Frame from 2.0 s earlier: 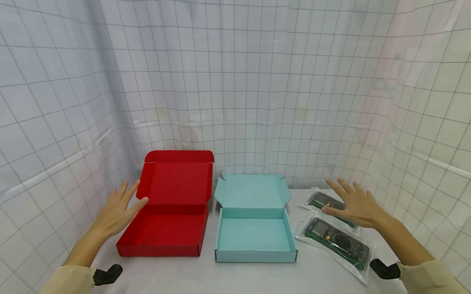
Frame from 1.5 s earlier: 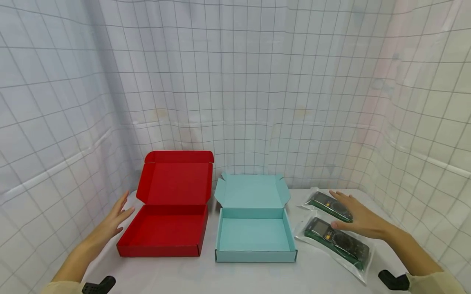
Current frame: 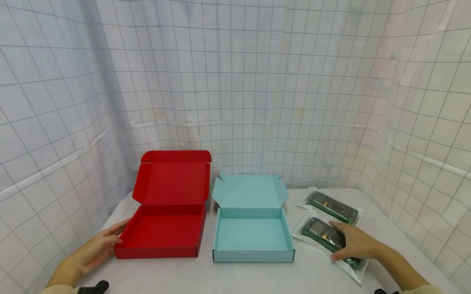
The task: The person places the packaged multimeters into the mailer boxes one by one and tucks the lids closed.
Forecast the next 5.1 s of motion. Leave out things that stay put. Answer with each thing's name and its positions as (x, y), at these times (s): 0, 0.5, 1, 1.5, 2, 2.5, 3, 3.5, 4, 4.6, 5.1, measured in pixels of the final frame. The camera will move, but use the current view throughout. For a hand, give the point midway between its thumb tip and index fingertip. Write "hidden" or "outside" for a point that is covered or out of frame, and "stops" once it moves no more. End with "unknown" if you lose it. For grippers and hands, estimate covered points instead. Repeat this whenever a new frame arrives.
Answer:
green multimeter in plastic pouch: (333, 242) (334, 241) (334, 235) (330, 222) (320, 212) (303, 205) (287, 198) (268, 195) (248, 194) (220, 201) (200, 207)
right hand: (322, 238) (323, 239) (324, 232) (321, 219) (311, 211) (295, 203) (279, 197) (260, 194) (241, 193) (213, 200) (195, 206)

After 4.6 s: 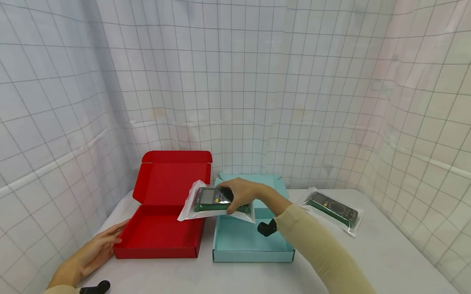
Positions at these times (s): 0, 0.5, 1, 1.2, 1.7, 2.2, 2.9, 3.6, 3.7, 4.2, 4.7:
green multimeter in plastic pouch: (220, 202) (200, 208) (187, 215) (180, 216) (169, 224) (163, 230) stops
left hand: (119, 230) (119, 229) (118, 229) (118, 228) (118, 229) (118, 228) (116, 228) (118, 228) (118, 228) (116, 221) (119, 210)
right hand: (213, 200) (194, 207) (181, 212) (175, 214) (164, 221) (157, 226) (157, 230) (158, 229) (159, 229) (164, 222) (169, 214)

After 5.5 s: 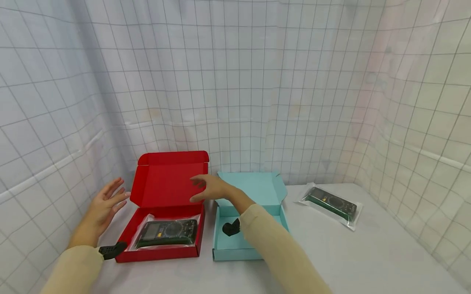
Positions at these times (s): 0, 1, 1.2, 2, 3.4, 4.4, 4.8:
red mailer box: (166, 212) (167, 212) (167, 212) (166, 212) (162, 212) (157, 220) (156, 223)
left hand: (118, 183) (132, 185) (132, 186) (132, 189) (126, 200) (127, 211) (123, 212)
right hand: (183, 189) (195, 180) (194, 180) (193, 182) (191, 191) (189, 203) (189, 206)

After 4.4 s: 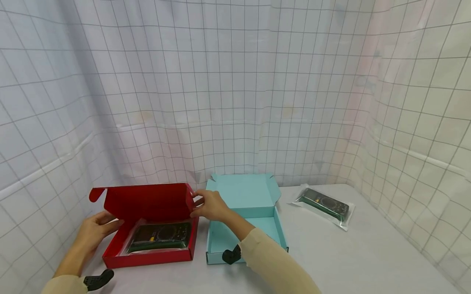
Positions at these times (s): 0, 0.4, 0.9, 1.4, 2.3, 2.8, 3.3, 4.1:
red mailer box: (149, 225) (148, 228) (148, 231) (148, 232) (148, 233) (147, 236) stops
left hand: (118, 216) (114, 217) (113, 220) (96, 216) (88, 213) (88, 219) (85, 226) (83, 239)
right hand: (183, 206) (183, 210) (183, 212) (183, 209) (184, 209) (182, 206) (179, 212) (178, 221)

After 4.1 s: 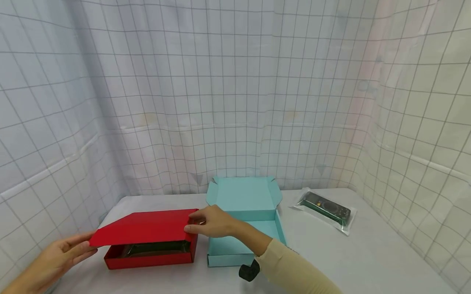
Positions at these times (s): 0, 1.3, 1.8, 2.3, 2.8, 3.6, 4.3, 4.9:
left hand: (86, 238) (95, 255) unknown
right hand: (180, 223) (177, 241) (178, 245) stops

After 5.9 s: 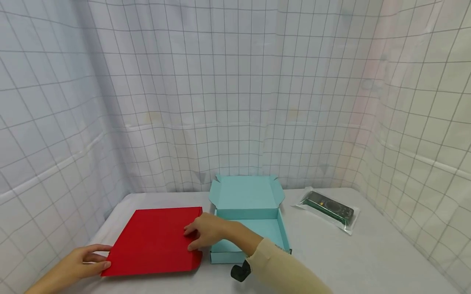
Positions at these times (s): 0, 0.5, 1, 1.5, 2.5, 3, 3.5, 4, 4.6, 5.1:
right hand: (179, 242) (178, 241) (183, 258) (190, 275) (180, 266) (182, 263) (183, 262) (183, 261) (181, 261) (183, 265)

